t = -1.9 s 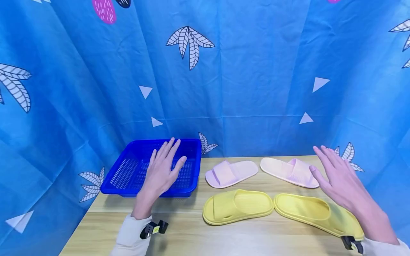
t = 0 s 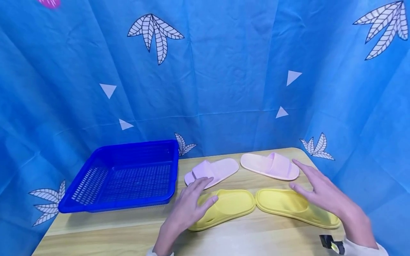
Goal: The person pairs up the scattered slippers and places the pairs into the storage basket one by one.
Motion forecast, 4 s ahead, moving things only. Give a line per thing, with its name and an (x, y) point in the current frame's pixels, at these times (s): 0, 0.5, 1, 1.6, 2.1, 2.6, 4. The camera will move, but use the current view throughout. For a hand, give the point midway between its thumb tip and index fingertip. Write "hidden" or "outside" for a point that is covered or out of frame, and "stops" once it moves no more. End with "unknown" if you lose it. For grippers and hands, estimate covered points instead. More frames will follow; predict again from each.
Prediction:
yellow slipper: (221, 208) (221, 208) (221, 208) (221, 208) (221, 205) (222, 205) (218, 194)
yellow slipper: (298, 206) (298, 206) (298, 206) (298, 206) (295, 205) (295, 205) (296, 189)
left hand: (213, 189) (217, 195) (218, 199) (217, 202) (216, 207) (214, 208) (212, 196)
right hand: (290, 173) (287, 179) (288, 187) (285, 195) (290, 205) (292, 206) (292, 188)

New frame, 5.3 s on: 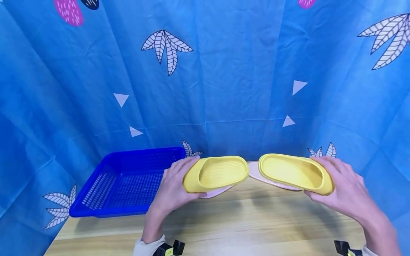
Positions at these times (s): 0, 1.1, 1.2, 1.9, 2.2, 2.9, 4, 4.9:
yellow slipper: (209, 174) (206, 170) (206, 169) (211, 169) (213, 171) (215, 172) (222, 175) (225, 177)
yellow slipper: (304, 175) (295, 167) (296, 168) (287, 169) (285, 169) (275, 171) (268, 173) (264, 176)
left hand: (200, 178) (196, 173) (197, 173) (201, 174) (202, 176) (206, 177) (213, 179) (217, 182)
right hand: (307, 177) (302, 170) (303, 171) (293, 172) (290, 172) (278, 174) (273, 177) (265, 180)

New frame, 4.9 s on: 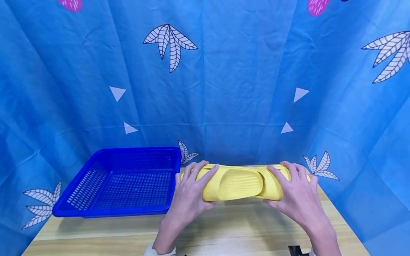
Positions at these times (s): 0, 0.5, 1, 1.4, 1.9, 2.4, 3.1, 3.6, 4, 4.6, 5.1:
yellow slipper: (264, 182) (263, 183) (263, 184) (262, 184) (260, 185) (256, 185) (251, 185) stops
right hand: (265, 187) (262, 187) (269, 186) (269, 186) (266, 187) (261, 187) (256, 187) stops

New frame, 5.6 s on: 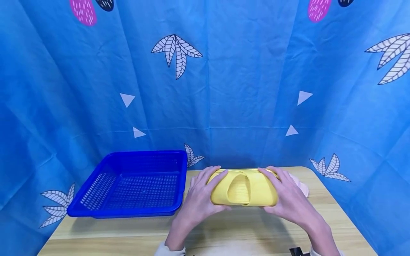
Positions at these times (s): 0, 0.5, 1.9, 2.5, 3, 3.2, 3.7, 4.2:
left hand: (227, 192) (226, 192) (180, 192) (148, 194) (131, 198) (122, 198) (111, 204) (110, 209)

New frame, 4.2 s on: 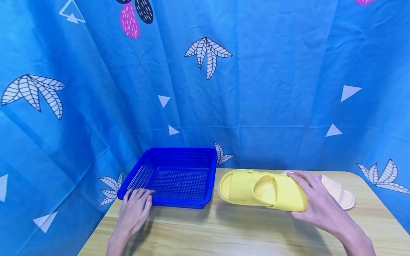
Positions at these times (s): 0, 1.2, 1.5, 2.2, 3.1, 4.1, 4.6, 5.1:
yellow slipper: (256, 188) (231, 179) (226, 174) (193, 166) (168, 167) (161, 181) (158, 183) (161, 186)
yellow slipper: (281, 192) (252, 184) (249, 179) (215, 170) (184, 168) (176, 180) (174, 182) (177, 187)
right hand: (286, 194) (259, 189) (255, 184) (220, 173) (191, 170) (178, 181) (178, 186) (181, 192)

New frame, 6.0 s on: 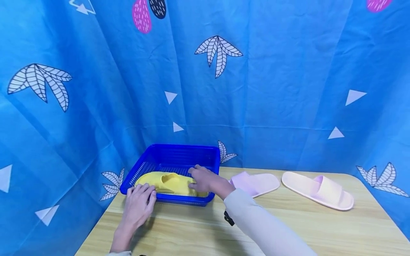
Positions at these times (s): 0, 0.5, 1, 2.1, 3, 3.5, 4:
left hand: (152, 191) (153, 192) (154, 193) (181, 181) (208, 168) (221, 165) (236, 163)
right hand: (185, 179) (193, 177) (204, 180) (234, 179) (261, 175) (272, 174) (290, 170)

